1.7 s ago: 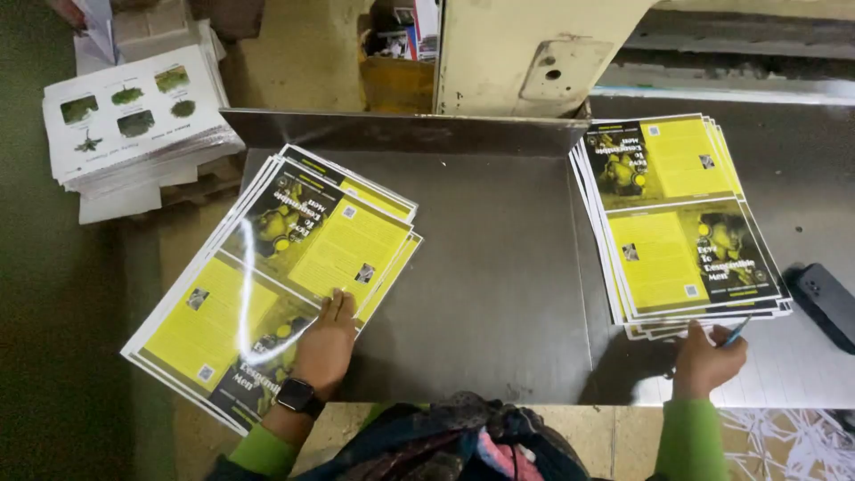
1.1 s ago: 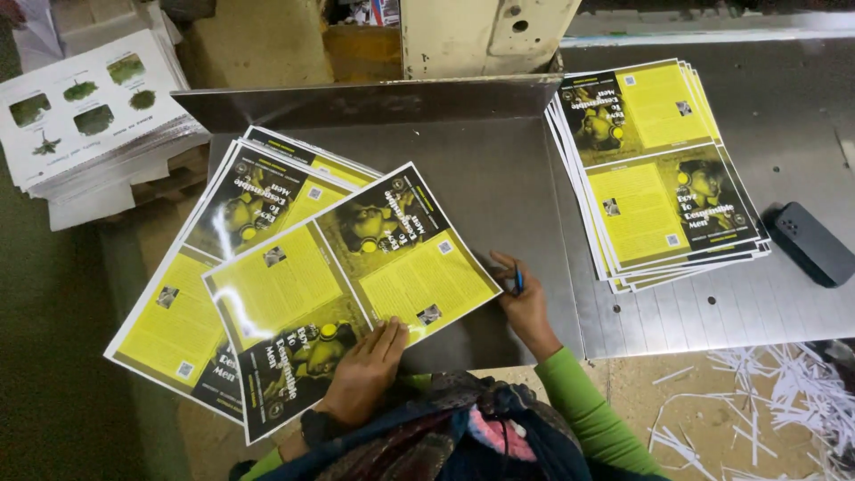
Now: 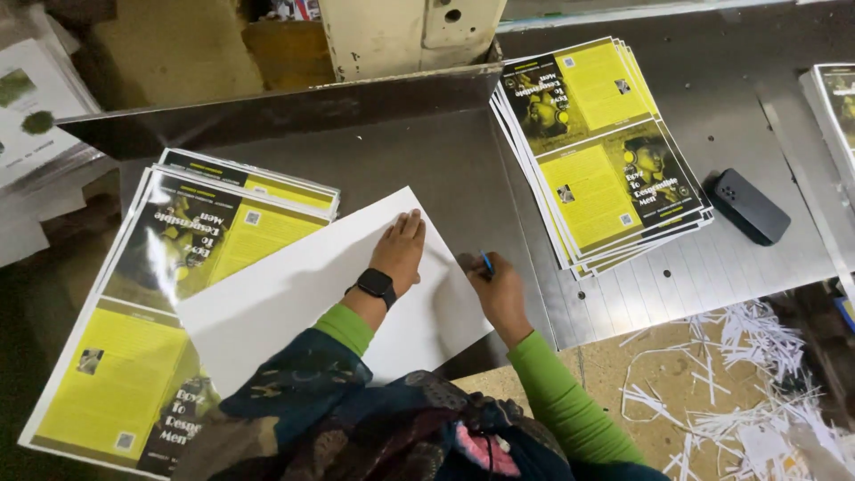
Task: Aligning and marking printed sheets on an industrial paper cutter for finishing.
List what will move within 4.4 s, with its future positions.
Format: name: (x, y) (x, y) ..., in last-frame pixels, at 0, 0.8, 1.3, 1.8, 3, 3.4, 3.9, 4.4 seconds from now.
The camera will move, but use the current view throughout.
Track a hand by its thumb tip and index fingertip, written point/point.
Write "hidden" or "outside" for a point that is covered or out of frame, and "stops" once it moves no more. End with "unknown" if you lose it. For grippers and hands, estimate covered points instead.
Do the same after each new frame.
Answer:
yellow and black printed sheet with white back: (334, 297) (317, 299) (318, 301) (319, 303) (317, 308) (315, 309) stops
blue utility knife: (486, 266) (428, 207) (428, 206) (425, 206) (460, 260) (475, 286) (500, 322) (514, 352)
left hand: (414, 279)/(421, 223) (408, 244)/(413, 212) (410, 243)/(414, 213) (411, 247)/(414, 209) (410, 259)/(414, 209) (438, 283)/(415, 210) stops
right hand: (472, 275)/(477, 265) (428, 220)/(423, 200) (426, 219)/(421, 200) (426, 216)/(420, 199) (464, 269)/(455, 253) (480, 296)/(472, 279) (501, 333)/(494, 314) (521, 367)/(511, 347)

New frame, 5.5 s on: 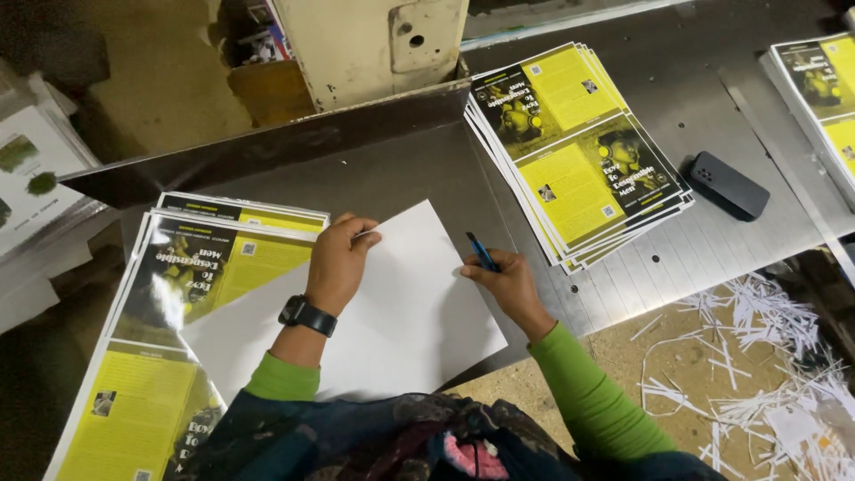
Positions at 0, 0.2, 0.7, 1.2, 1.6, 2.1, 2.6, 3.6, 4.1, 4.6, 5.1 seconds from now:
yellow and black printed sheet with white back: (354, 327) (372, 335) (380, 337) (448, 339) (427, 318) (351, 207) (371, 266) (363, 266) stops
blue utility knife: (481, 253) (477, 216) (666, 274) (592, 282) (650, 382) outside (690, 419) (408, 164) (408, 161) (412, 170) (430, 200)
left hand: (381, 235)/(379, 229) (403, 247)/(403, 243) (420, 242)/(419, 236) (505, 270)/(506, 265) (453, 228)/(453, 220) (504, 198)/(498, 211) (463, 294)/(468, 302) (396, 226)/(390, 168) (386, 211)/(389, 167) (389, 212)/(390, 171) (396, 224)/(390, 170)
right hand: (456, 270)/(464, 265) (452, 235)/(461, 229) (635, 272)/(636, 267) (551, 297)/(563, 288) (622, 400)/(627, 393) outside (675, 439)/(675, 427) (410, 175)/(408, 159) (413, 175)/(407, 158) (418, 182)/(410, 167) (436, 216)/(429, 200)

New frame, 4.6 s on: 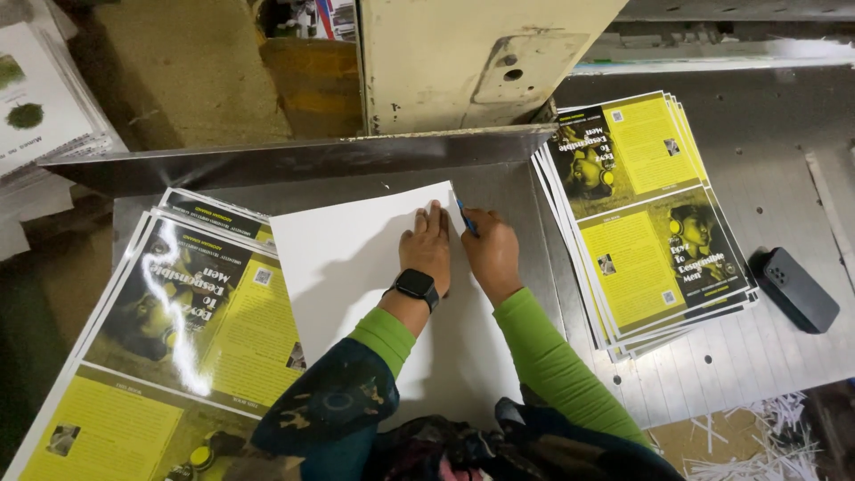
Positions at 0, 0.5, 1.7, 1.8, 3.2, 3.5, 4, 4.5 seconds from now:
yellow and black printed sheet with white back: (394, 323) (393, 314) (383, 312) (384, 313) (380, 309) (387, 306) (456, 405) (445, 389)
blue utility knife: (466, 218) (482, 260) (523, 374) (524, 378) (582, 471) (604, 451) (646, 277) (595, 369)
left hand: (433, 266)/(442, 217) (437, 279)/(442, 214) (469, 295)/(459, 246) (468, 295)/(463, 257) (449, 247)/(423, 201) (397, 198)/(393, 196) (496, 281)/(492, 273) (474, 259)/(471, 254)
right hand: (471, 233)/(464, 213) (485, 280)/(480, 259) (527, 394)/(520, 370) (530, 399)/(522, 375) outside/(583, 475) (578, 457)/(579, 437) (593, 291)/(604, 273) (555, 386)/(563, 376)

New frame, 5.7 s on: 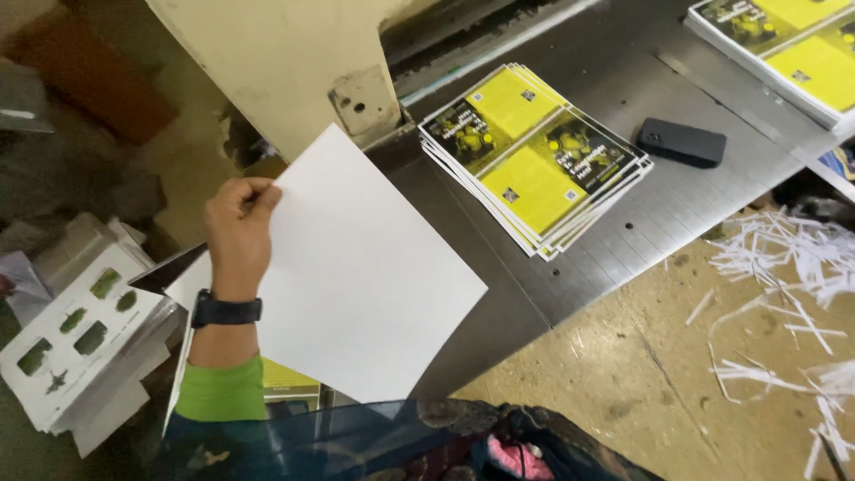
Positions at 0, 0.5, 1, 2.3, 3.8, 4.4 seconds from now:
yellow and black printed sheet with white back: (334, 274) (328, 260) (396, 235) (427, 310) (373, 334) (373, 333)
blue utility knife: hidden hidden (671, 297) (592, 321) (455, 244) (456, 246)
left hand: (280, 190)/(278, 188) (315, 164)/(314, 165) (488, 172)/(482, 192) (324, 313)/(303, 291) (430, 268)/(437, 240) (428, 271)/(437, 240)

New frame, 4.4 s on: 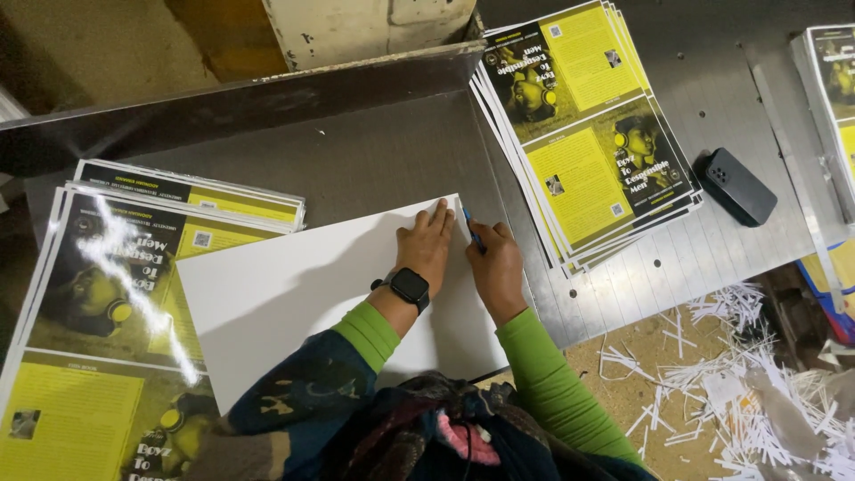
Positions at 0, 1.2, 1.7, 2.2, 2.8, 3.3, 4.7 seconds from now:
yellow and black printed sheet with white back: (341, 310) (355, 331) (328, 312) (410, 351) (369, 290) (361, 285) (347, 287)
blue utility knife: (473, 230) (454, 284) (551, 317) (587, 338) (518, 345) (474, 246) (392, 189)
left hand: (429, 251)/(451, 214) (218, 368)/(211, 358) (134, 392)/(119, 387) (244, 357)/(240, 343) (382, 234)/(377, 182) (395, 246)/(353, 168) (384, 242)/(350, 168)
right hand: (472, 246)/(469, 228) (474, 301)/(457, 272) (523, 321)/(515, 310) (560, 343)/(558, 315) (486, 349)/(499, 368) (476, 264)/(473, 240) (401, 201)/(389, 184)

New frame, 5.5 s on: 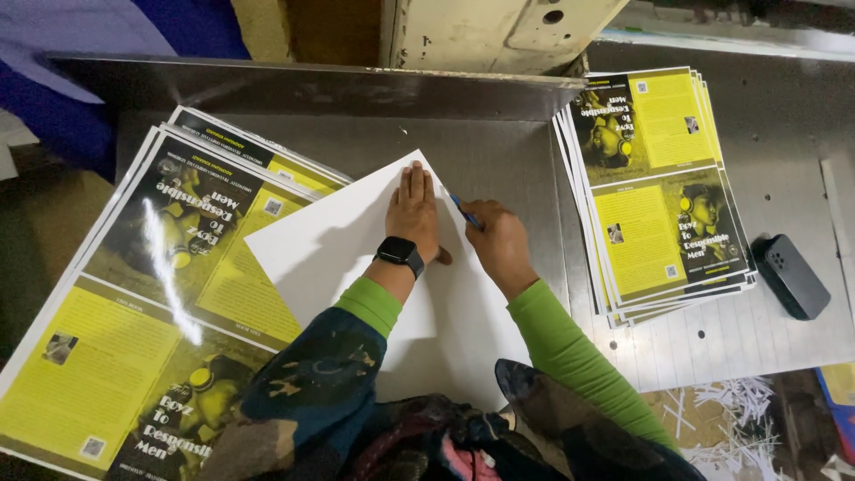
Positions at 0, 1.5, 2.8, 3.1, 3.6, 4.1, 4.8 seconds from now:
yellow and black printed sheet with white back: (394, 294) (394, 299) (390, 302) (410, 293) (491, 336) (566, 445) (577, 439)
blue utility knife: (465, 212) (528, 311) (595, 414) (616, 418) (598, 340) (724, 323) (756, 455)
left hand: (444, 266)/(426, 177) (463, 272)/(427, 179) (461, 275)/(426, 180) (415, 211)/(382, 149) (459, 227)/(453, 210) (564, 319)/(557, 302) (551, 312)/(538, 306)
right hand: (470, 228)/(464, 211) (537, 325)/(527, 312) (599, 424)/(587, 406) (619, 431)/(615, 416) (585, 347)/(598, 328) (655, 322)/(671, 311) (731, 463)/(732, 434)

